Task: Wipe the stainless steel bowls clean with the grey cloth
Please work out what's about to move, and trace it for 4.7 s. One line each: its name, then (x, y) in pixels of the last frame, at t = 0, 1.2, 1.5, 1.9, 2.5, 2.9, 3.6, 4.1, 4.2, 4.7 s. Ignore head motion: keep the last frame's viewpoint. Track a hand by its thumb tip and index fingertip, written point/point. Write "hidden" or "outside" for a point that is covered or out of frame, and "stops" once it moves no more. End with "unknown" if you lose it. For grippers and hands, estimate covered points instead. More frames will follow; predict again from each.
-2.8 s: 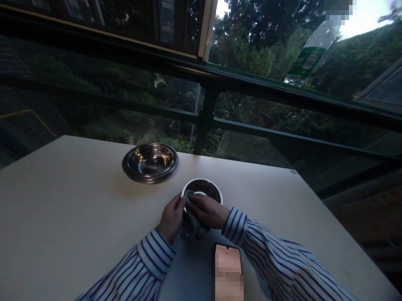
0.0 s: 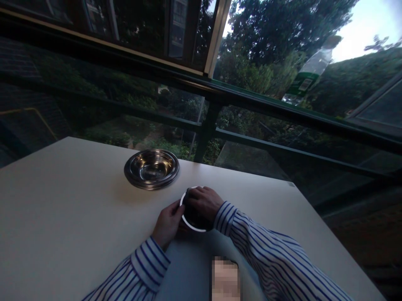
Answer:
small stainless steel bowl: (199, 209) (202, 209) (202, 210) (199, 206) (206, 208) (206, 207) (207, 206) (210, 208) stops
grey cloth: (195, 210) (199, 221) (195, 214) (204, 214) (201, 219) (197, 217) (192, 212) (197, 215) (194, 212) (192, 211)
left hand: (187, 206)/(188, 198) (189, 208)/(193, 203) (190, 207)/(195, 204) (187, 205)/(189, 200) (187, 211)/(190, 216) (191, 214)/(192, 220) (188, 213)/(191, 218) (193, 222)/(198, 207) (194, 223)/(199, 206) (197, 223)/(200, 208)
right hand: (191, 206)/(190, 203) (195, 220)/(192, 218) (193, 200)/(191, 197) (207, 218)/(201, 216) (206, 237)/(197, 229) (195, 237)/(190, 230) (192, 231)/(187, 225) (198, 231)/(190, 228) (198, 227)/(190, 224) (194, 220)/(189, 215)

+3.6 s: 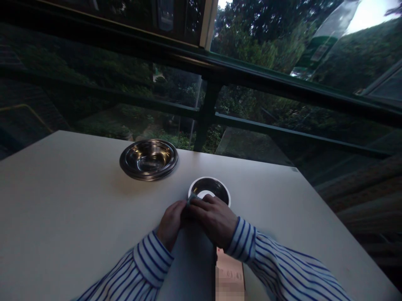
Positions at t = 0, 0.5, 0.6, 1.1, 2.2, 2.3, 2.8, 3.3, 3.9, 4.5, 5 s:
small stainless steel bowl: (209, 195) (212, 196) (211, 195) (212, 198) (208, 203) (208, 204) (208, 205) (206, 202) (210, 202) (209, 202) (208, 199)
grey cloth: (193, 201) (199, 204) (196, 201) (193, 200) (204, 203) (204, 204) (203, 203) (201, 202) (235, 206) (243, 219) (218, 224)
left hand: (190, 202)/(194, 207) (196, 211)/(200, 196) (197, 212)/(200, 195) (199, 211)/(202, 197) (199, 209)/(200, 194) (199, 208)/(199, 194) (200, 207)/(199, 194) (198, 205)/(197, 193) (197, 205)/(195, 195) stops
right hand: (195, 220)/(189, 214) (200, 219)/(193, 216) (200, 215)/(192, 213) (197, 209)/(191, 204) (201, 193)/(196, 190) (201, 193)/(196, 190) (201, 192)/(199, 191) (196, 193)/(195, 192) (225, 190)/(224, 195) (233, 204)/(227, 204) (215, 224)/(212, 223)

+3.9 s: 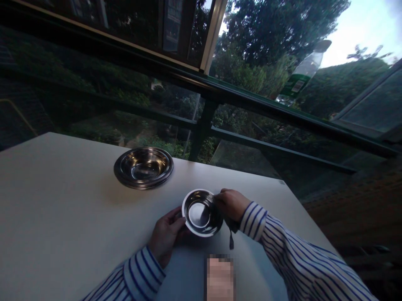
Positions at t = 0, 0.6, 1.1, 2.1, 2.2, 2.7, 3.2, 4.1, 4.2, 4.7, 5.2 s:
small stainless steel bowl: (202, 213) (202, 213) (201, 210) (199, 205) stops
grey cloth: (227, 217) (235, 231) (211, 236) (187, 224) (193, 226) (240, 237) (253, 254) (243, 240) stops
right hand: (217, 201)/(216, 206) (225, 215)/(219, 215) (207, 236)/(204, 235) (186, 228)/(187, 227) (193, 230)/(192, 230) (241, 224)/(233, 212) (249, 236)/(243, 230) (245, 231)/(239, 220) (245, 237)/(238, 225) (247, 209)/(239, 204) (217, 199)/(215, 205)

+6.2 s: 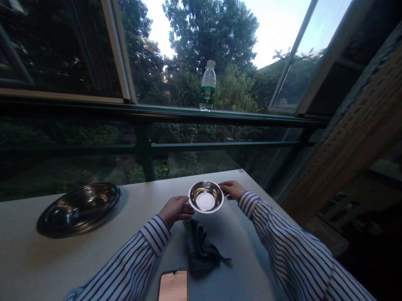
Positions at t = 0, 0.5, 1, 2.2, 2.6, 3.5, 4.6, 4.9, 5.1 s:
small stainless steel bowl: (205, 197) (213, 193) stops
left hand: (192, 197)/(195, 201) (202, 193)/(203, 199) (195, 194)/(197, 197) (164, 229)/(166, 224) (119, 247)/(121, 253) (47, 221)/(59, 220) (53, 216)/(69, 218) stops

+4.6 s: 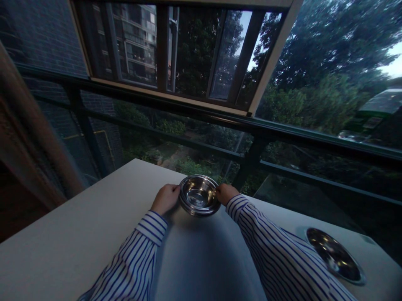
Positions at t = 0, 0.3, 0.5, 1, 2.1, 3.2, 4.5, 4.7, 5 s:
grey cloth: (301, 300) (301, 300) (301, 300) (301, 300) (301, 300) (301, 300) (306, 300) (314, 289) (338, 274)
medium stainless steel bowl: (200, 193) (200, 194) (199, 194) (198, 194) (199, 191) (221, 188) (277, 246) (295, 253) (295, 253)
left hand: (180, 187)/(182, 191) (182, 187)/(184, 191) (181, 187)/(184, 190) (178, 184)/(177, 180) (187, 186)/(189, 183) (199, 189)/(200, 182) (240, 234)/(238, 231) (244, 228)/(236, 218) (307, 274)/(285, 238)

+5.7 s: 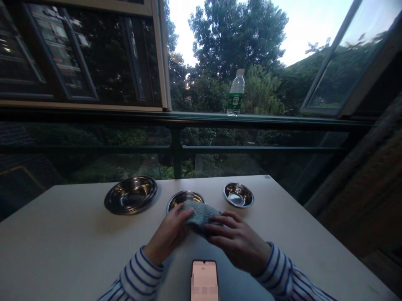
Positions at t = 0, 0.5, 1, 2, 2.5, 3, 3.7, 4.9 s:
grey cloth: (201, 217) (201, 214) (211, 195) (185, 230) (186, 227) (174, 223) (173, 223) (181, 227)
medium stainless steel bowl: (185, 207) (185, 207) (187, 211) (191, 214) (190, 213) (186, 210) (186, 209) (187, 212)
left hand: (192, 207)/(198, 204) (193, 207)/(195, 198) (173, 210)/(174, 209) (173, 213)/(176, 202) (173, 212)/(177, 202) (169, 207)/(176, 200) stops
right hand: (221, 244)/(206, 246) (203, 212)/(199, 203) (218, 204)/(213, 193) (191, 240)/(184, 227) (192, 237)/(187, 226) (180, 234)/(175, 221) (183, 237)/(176, 223) (189, 241)/(183, 230)

